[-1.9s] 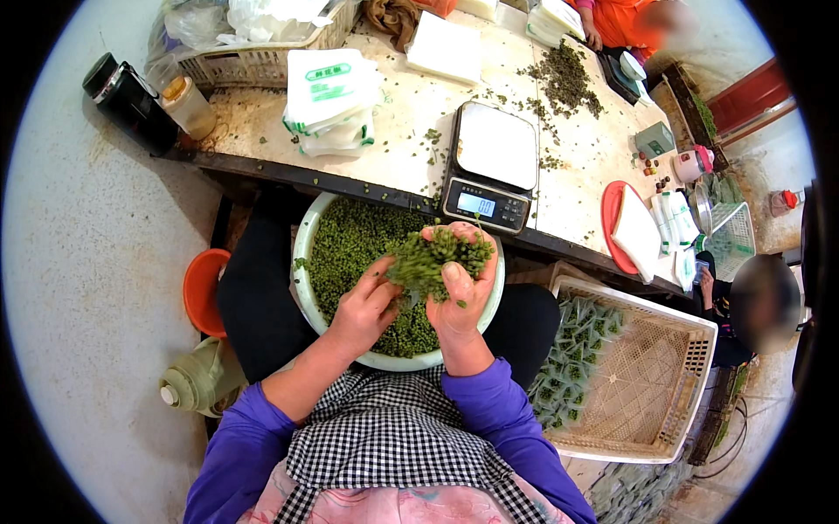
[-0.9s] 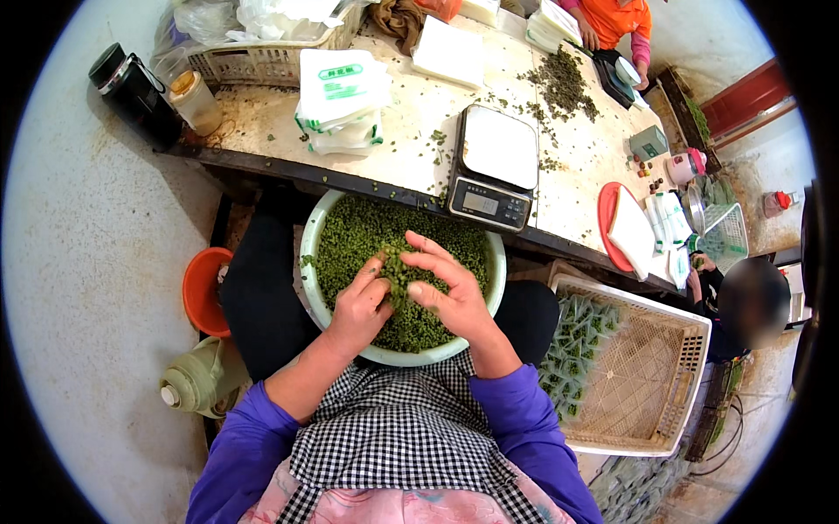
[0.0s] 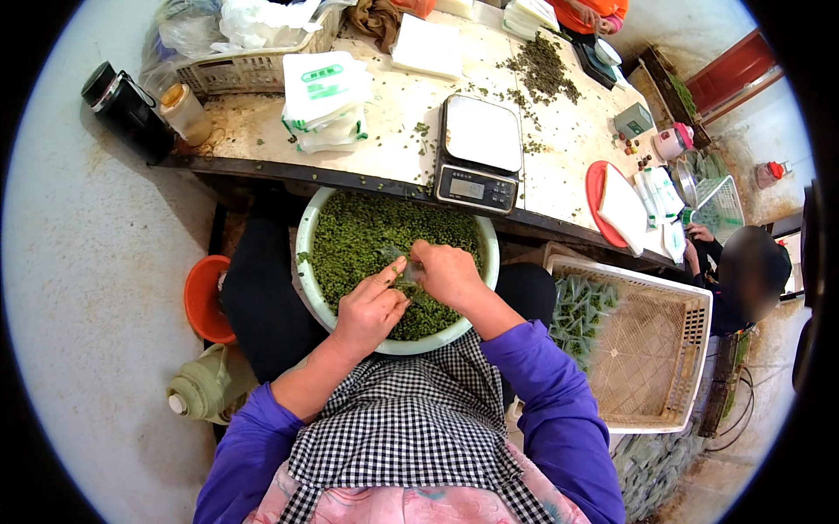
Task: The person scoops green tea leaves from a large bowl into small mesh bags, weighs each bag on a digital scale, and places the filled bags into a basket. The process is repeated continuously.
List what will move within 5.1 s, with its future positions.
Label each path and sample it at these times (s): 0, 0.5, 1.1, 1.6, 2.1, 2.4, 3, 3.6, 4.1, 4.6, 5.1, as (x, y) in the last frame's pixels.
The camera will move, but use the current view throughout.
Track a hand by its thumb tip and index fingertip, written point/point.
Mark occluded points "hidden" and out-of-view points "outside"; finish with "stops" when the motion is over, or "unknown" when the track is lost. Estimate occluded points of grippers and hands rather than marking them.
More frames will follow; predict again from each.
small clear plastic bag: (402, 266) (405, 263) (409, 267) (472, 132) stops
small green sprig: hidden hidden hidden hidden hidden hidden (466, 154) (458, 156) (449, 163) (440, 183) (438, 232)
left hand: (399, 299)/(399, 292) (382, 263)/(385, 248) (382, 268)/(390, 260) (372, 265)/(372, 257) (391, 264)/(392, 260) (415, 247)/(415, 240) (459, 172)/(463, 157) (438, 151)/(439, 153) (431, 156)/(432, 159) (421, 173)/(423, 177) (426, 230)/(431, 223)
right hand: (419, 272)/(424, 260) (436, 259)/(430, 244) (433, 259)/(433, 245) (487, 170)/(488, 161) (472, 243)/(470, 237) (458, 258)/(460, 253) (456, 258)/(458, 255) (455, 255)/(457, 251) (477, 184)/(484, 173) (476, 174)/(477, 161) (448, 229)/(451, 226)

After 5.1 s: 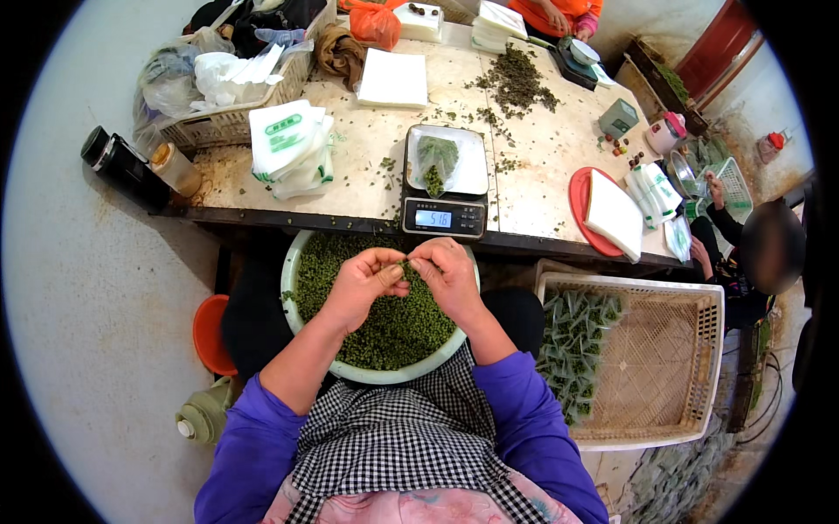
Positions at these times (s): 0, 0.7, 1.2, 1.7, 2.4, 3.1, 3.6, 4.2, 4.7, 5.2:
small green sprig: (405, 266) (397, 289) (422, 301) hidden hidden hidden hidden hidden hidden hidden
left hand: (393, 264)/(399, 257) (390, 289)/(390, 284) (413, 299)/(414, 298) (399, 277)/(401, 276) (400, 236)/(403, 230) (414, 228)/(411, 221) (419, 191)/(424, 180) (414, 240)/(408, 235) (391, 271)/(385, 268) (432, 190)/(431, 179)
right hand: (413, 262)/(416, 259) (404, 290)/(408, 288) (431, 299)/(435, 298) (418, 328)/(420, 327) (429, 301)/(432, 299) (406, 318)/(408, 312) (408, 318)/(411, 313) (422, 305)/(425, 298) (439, 189)/(459, 164) (445, 188)/(458, 168)

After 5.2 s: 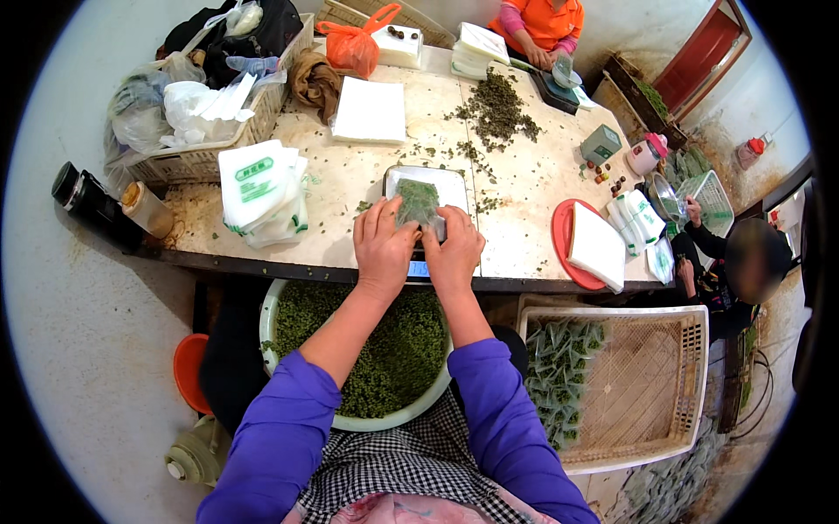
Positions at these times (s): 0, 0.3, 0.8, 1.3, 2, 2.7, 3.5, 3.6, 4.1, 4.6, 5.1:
small clear plastic bag: (417, 203) (413, 202) (387, 331) (395, 378) (541, 353) (596, 338) hidden hidden hidden hidden hidden
small clear plastic bag: hidden hidden hidden hidden hidden hidden (256, 177) (250, 181) (334, 284) (315, 348) (306, 322)
left hand: (412, 237)/(411, 226) (382, 279)/(385, 268) (376, 344)/(367, 299) (386, 390)/(385, 353) (415, 379)/(426, 343) (363, 337)/(369, 328) (267, 218)/(258, 218) (268, 218)/(257, 219) (349, 342)/(358, 332) (308, 368)/(305, 362) (298, 340)/(293, 341)
right hand: (425, 232)/(439, 211) (421, 224)/(433, 204) (406, 306)/(408, 298) (397, 417)/(404, 382) (549, 368)/(552, 370) (588, 353)/(589, 352) (279, 212)/(296, 177) (286, 207)/(295, 179) (361, 289)/(365, 287) (363, 321)/(377, 294) (370, 342)/(366, 318)

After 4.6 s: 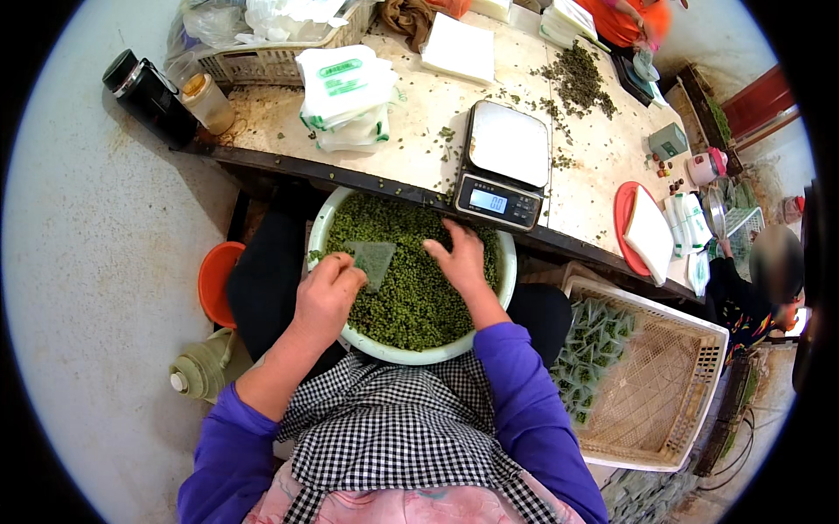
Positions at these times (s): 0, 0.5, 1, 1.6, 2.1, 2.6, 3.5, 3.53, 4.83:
small clear plastic bag: (371, 263) (368, 236) (425, 263) (421, 268) (426, 271) (426, 269) (489, 155) (496, 148) (475, 146)
handful of green leaves: hidden hidden (473, 238) (435, 241) (435, 254) hidden hidden hidden hidden
left hand: (357, 284)/(357, 276) (353, 253)/(349, 252) (410, 276)/(410, 271) (415, 283)/(416, 276) (417, 288)/(418, 284) (415, 285)/(415, 279) (394, 259)/(395, 247) (397, 259)/(397, 249) (485, 185)/(484, 183)
right hand: (420, 249)/(438, 225) (419, 273)/(421, 247) (483, 246)/(493, 221) (439, 255)/(459, 226) (436, 268)/(448, 228) (434, 286)/(433, 266) (518, 171)/(517, 170) (517, 170)/(517, 168) (473, 275)/(474, 268)

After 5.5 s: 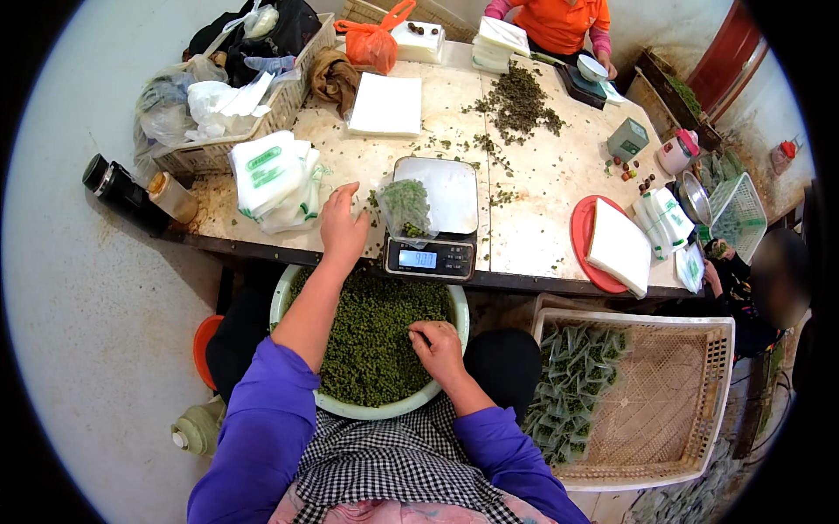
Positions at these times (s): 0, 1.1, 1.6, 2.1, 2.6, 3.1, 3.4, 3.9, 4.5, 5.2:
small clear plastic bag: (405, 210) (409, 202) (416, 191) (413, 199) (413, 199) (413, 199) (413, 199) (413, 199) (413, 199) (370, 278)
pinch of green leaves: hidden hidden hidden hidden (396, 295) (404, 252) (412, 219) hidden hidden hidden
left hand: (365, 210)/(361, 192) (411, 227)/(411, 218) (411, 214)/(416, 203) (407, 310)/(403, 299) (392, 295)/(390, 295) (398, 252)/(396, 250) (401, 224)/(402, 219) (401, 326)/(398, 323) (366, 308)/(363, 309) (355, 319)/(329, 283)
right hand: (413, 334)/(413, 328) (410, 342)/(408, 335) (426, 330)/(427, 324) (424, 329)/(426, 324) (423, 328)/(424, 323) (422, 324)/(424, 319) (419, 327)/(420, 321) (419, 327)/(419, 321) (430, 249)/(446, 224) (388, 275)/(390, 262)

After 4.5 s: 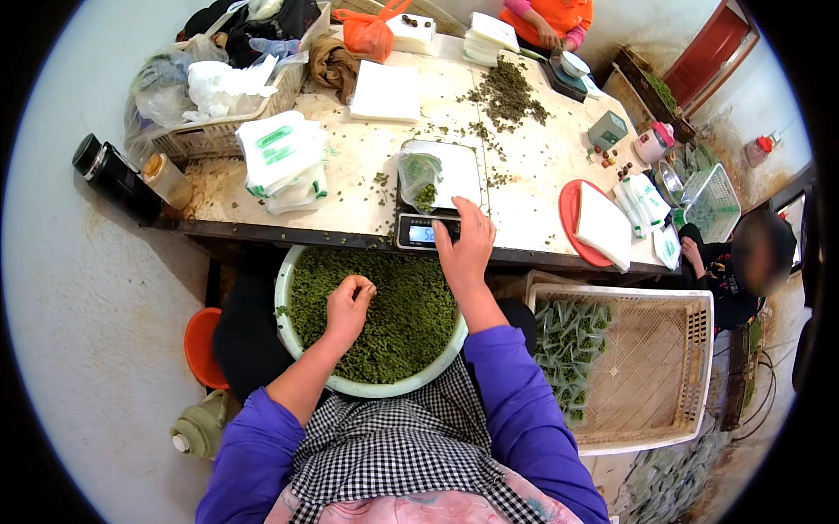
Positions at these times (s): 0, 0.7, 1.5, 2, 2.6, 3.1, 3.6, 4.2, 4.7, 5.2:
small clear plastic bag: (419, 179) (383, 253) (344, 293) (394, 334) (425, 340) (617, 360) (610, 360) hidden hidden hidden
small clear plastic bag: hidden hidden hidden hidden hidden hidden hidden hidden (280, 145) (320, 201)
left hand: (371, 288)/(367, 289) (365, 296)/(343, 260) (350, 317)/(331, 291) (382, 346)/(381, 315) (415, 357)/(427, 321) (423, 345)/(432, 315) (401, 339)/(403, 316) (293, 216)/(290, 204) (283, 187)/(275, 187) (341, 254)/(334, 252)
right hand: (436, 226)/(452, 202) (401, 250)/(403, 237) (347, 263)/(350, 255) (391, 373)/(387, 331) (441, 362)/(445, 354) (615, 368)/(615, 372) (609, 368)/(610, 368) (583, 310)/(589, 307) (335, 199)/(344, 169) (343, 227)/(351, 214)

